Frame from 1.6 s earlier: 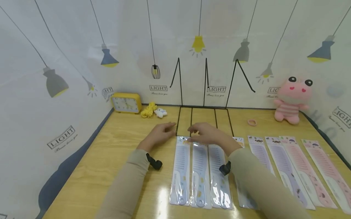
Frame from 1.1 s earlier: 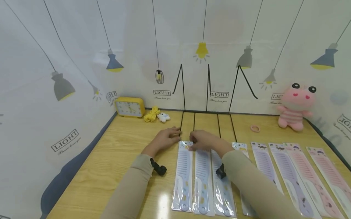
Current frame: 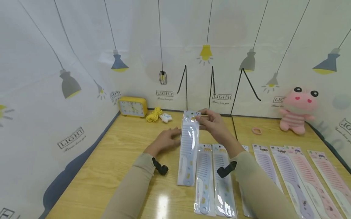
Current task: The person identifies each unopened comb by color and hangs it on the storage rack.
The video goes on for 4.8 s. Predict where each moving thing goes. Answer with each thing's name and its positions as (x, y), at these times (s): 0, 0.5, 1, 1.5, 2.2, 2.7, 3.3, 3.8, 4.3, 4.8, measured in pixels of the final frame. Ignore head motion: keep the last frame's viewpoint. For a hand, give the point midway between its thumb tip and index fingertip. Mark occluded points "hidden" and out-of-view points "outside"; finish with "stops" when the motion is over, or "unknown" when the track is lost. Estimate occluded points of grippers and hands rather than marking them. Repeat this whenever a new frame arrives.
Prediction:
packaged blue comb: (189, 148) (190, 119) (194, 116) (194, 112) (183, 99) stops
right hand: (196, 117) (185, 96) (182, 92) (184, 88) (185, 80) (186, 81) (188, 84) (195, 98) (201, 132) (202, 146)

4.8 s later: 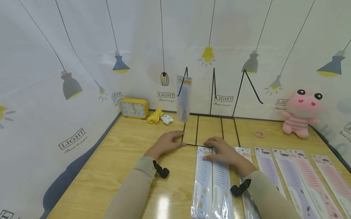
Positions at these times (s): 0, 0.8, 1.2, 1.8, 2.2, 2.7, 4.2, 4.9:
packaged blue comb: (203, 181) (202, 184) (201, 183) (200, 181) (199, 173) (201, 169) (218, 141) (199, 122)
right hand: (203, 148) (201, 151) (203, 152) (202, 151) (207, 141) (210, 136) (226, 113) (195, 103)

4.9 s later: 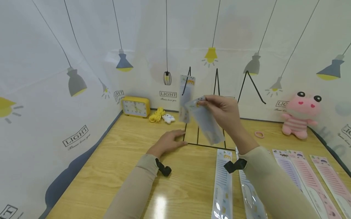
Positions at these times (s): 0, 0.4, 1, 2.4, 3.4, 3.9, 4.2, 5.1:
packaged blue comb: (206, 121) (197, 118) (195, 116) (185, 102) stops
right hand: (200, 102) (189, 98) (187, 96) (188, 85) (193, 86) (194, 88) (196, 92) (216, 120)

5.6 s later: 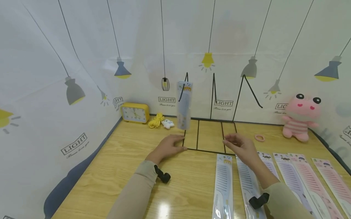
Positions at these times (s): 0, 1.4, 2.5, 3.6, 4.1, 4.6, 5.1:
packaged blue comb: (224, 190) (224, 190) (225, 184) (223, 172) (215, 158) (191, 133) (191, 123)
right hand: (222, 138) (228, 153) (226, 149) (233, 137) (222, 127) (188, 107) (184, 99)

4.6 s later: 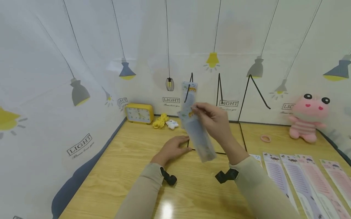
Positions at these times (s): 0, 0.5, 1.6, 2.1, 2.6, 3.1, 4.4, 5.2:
packaged blue comb: (197, 135) (196, 125) (192, 111) (186, 109) stops
right hand: (193, 109) (189, 100) (191, 92) (192, 90) (193, 89) (194, 91) (223, 121) (253, 152)

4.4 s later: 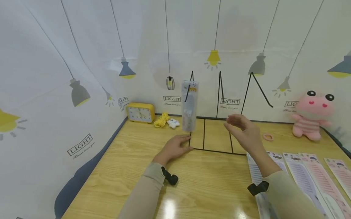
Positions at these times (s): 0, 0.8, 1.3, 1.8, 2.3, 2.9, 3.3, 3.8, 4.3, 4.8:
packaged blue comb: (259, 186) (259, 186) (259, 186) (263, 189) (264, 190) (264, 191) (267, 186) (257, 175) (233, 151) (210, 134)
right hand: (224, 120) (255, 151) (253, 155) (254, 155) (254, 156) (254, 155) (260, 148) (257, 136) (234, 122) (200, 113)

